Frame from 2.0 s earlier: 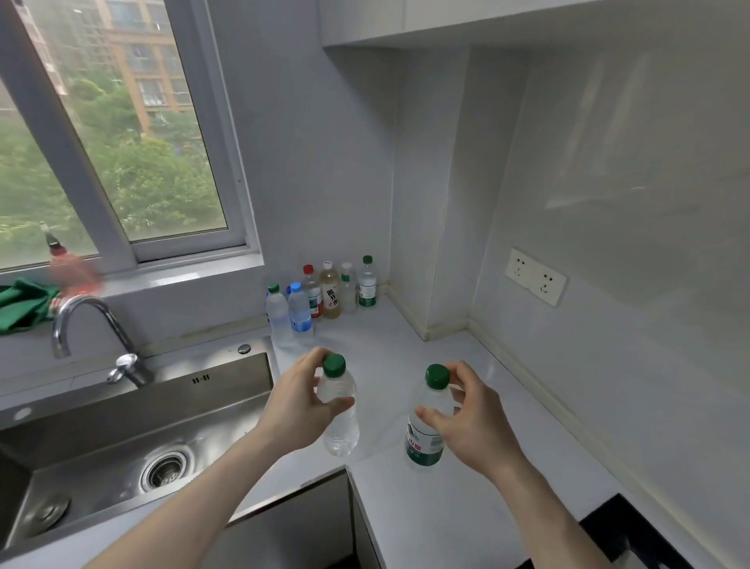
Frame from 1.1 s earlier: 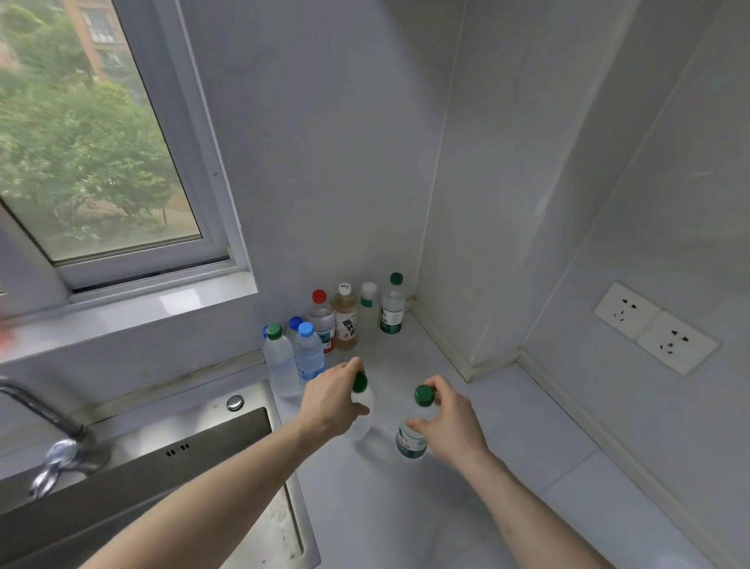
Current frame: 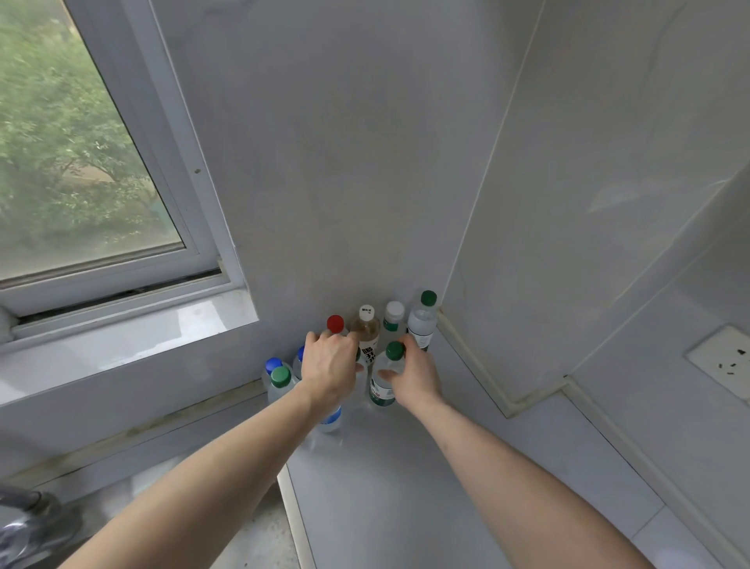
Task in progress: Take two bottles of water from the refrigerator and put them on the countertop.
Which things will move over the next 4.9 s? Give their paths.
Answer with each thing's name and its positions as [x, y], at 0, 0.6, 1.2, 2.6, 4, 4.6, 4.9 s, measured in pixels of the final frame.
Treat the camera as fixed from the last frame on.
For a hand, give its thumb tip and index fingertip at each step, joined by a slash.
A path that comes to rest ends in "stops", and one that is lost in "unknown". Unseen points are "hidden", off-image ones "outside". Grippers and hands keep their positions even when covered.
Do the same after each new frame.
left hand: [357, 360]/[350, 350] [357, 367]/[357, 339] [422, 549]/[430, 512] unknown
right hand: [382, 370]/[394, 348] [393, 376]/[402, 340] outside/[514, 512] unknown

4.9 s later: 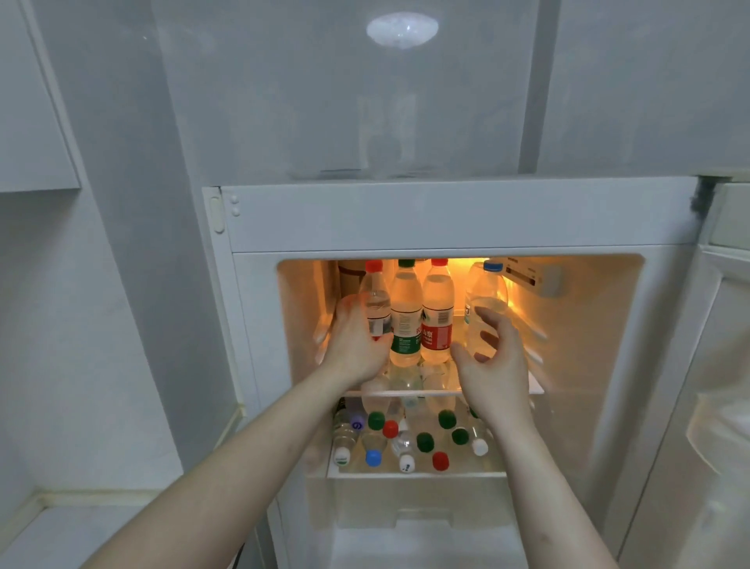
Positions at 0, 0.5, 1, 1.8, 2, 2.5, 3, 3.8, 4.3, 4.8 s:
red-capped bottle with red label: [375, 311] [375, 318] [375, 319] [340, 374] [274, 449] outside hidden hidden hidden hidden
unlabeled clear bottle with blue cap: [486, 307] [485, 311] [472, 313] [433, 353] [391, 385] outside hidden hidden hidden hidden
left hand: [389, 329]/[388, 317] [390, 306]/[362, 269] [388, 309]/[370, 280] [358, 376]/[332, 335] [296, 454]/[258, 396] unknown
right hand: [451, 337]/[477, 304] [463, 310]/[508, 282] [453, 313]/[483, 295] [409, 362]/[447, 330] [365, 400]/[404, 356] outside unknown

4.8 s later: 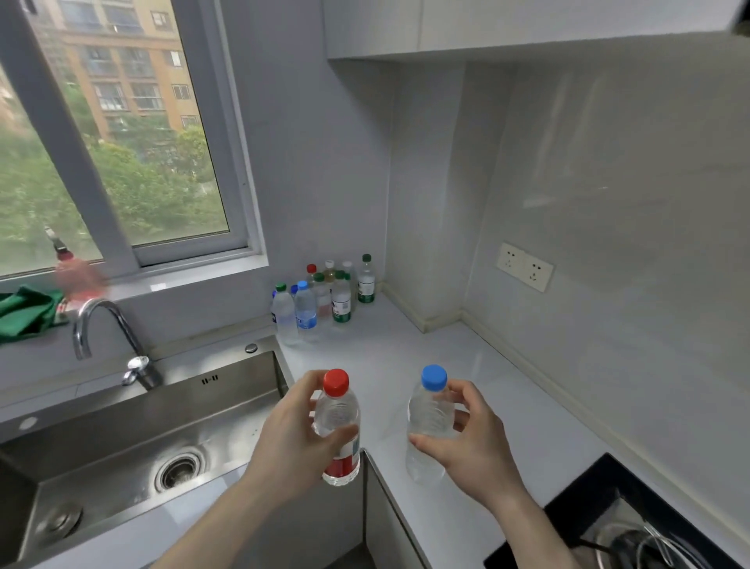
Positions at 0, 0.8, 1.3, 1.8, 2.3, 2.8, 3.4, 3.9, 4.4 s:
red-capped bottle with red label: [337, 428] [323, 366] [350, 339] [368, 315] [363, 302] [359, 297] [359, 297] [359, 297] hidden
unlabeled clear bottle with blue cap: [429, 425] [371, 349] [383, 323] [383, 302] [376, 284] [372, 283] [372, 283] [372, 283] hidden
left hand: [354, 429]/[340, 384] [327, 356]/[317, 333] [353, 326]/[348, 306] [363, 301]/[362, 286] [353, 283]/[357, 268] [355, 278]/[357, 257] [360, 309]/[371, 289] [444, 400]/[475, 382] unknown
right hand: [410, 438]/[434, 391] [362, 358]/[379, 333] [374, 332]/[388, 316] [376, 311]/[387, 299] [370, 290]/[379, 280] [375, 291]/[387, 274] [395, 319]/[406, 296] [495, 460]/[528, 421] unknown

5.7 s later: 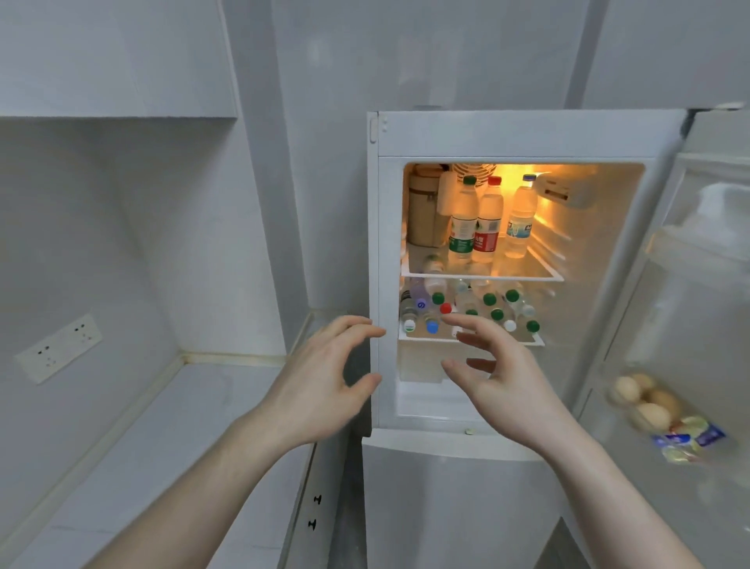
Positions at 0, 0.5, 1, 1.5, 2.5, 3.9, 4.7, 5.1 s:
green-capped bottle with green and white label: [463, 222] [463, 222] [463, 222] [466, 219] [460, 223] [261, 381] outside outside
red-capped bottle with red label: [487, 221] [487, 221] [487, 221] [489, 219] [485, 225] [333, 342] [135, 530] outside
left hand: [380, 368]/[385, 327] [428, 295]/[433, 264] [460, 251]/[454, 225] [470, 225]/[457, 208] [467, 226]/[449, 212] [286, 395]/[251, 363] outside unknown
right hand: [447, 359]/[442, 315] [466, 289]/[471, 259] [485, 241]/[502, 219] [490, 222]/[511, 213] [478, 228]/[489, 223] [321, 366]/[324, 328] [157, 566]/[111, 525] outside

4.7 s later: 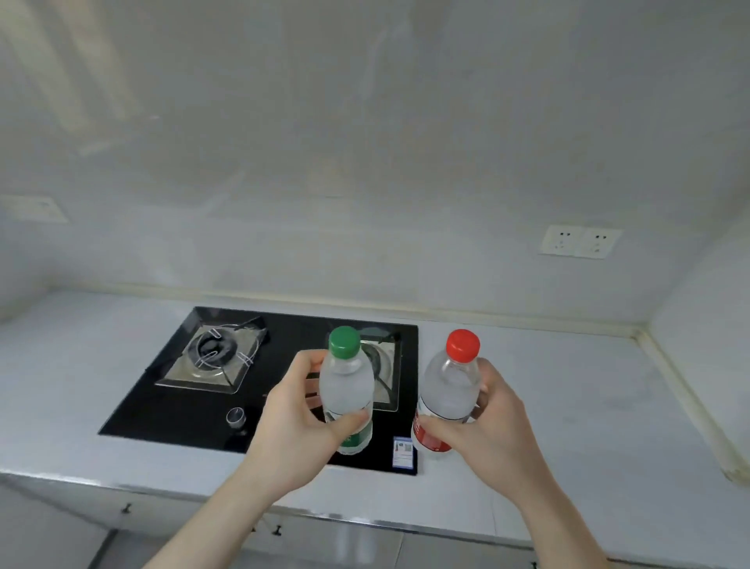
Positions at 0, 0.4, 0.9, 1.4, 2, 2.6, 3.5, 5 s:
green-capped bottle with green and white label: [347, 391] [154, 420] outside outside outside outside outside outside
red-capped bottle with red label: [446, 393] [270, 400] outside outside outside outside outside outside
left hand: [367, 415]/[343, 365] [200, 437]/[161, 388] outside outside outside outside outside outside
right hand: [426, 428]/[442, 374] [271, 430]/[286, 371] [23, 481]/[36, 420] outside outside outside outside outside

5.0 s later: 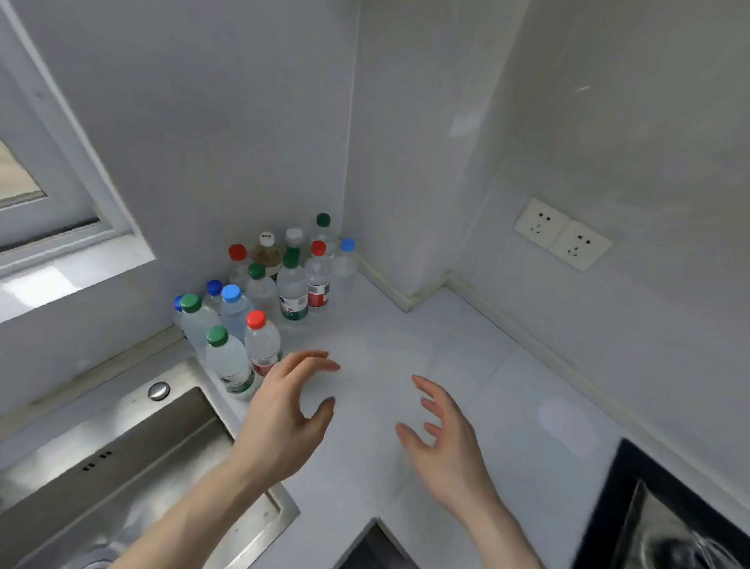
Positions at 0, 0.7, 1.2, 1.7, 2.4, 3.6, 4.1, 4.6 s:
left hand: [332, 399]/[338, 367] outside unknown
right hand: [402, 423]/[412, 376] outside unknown

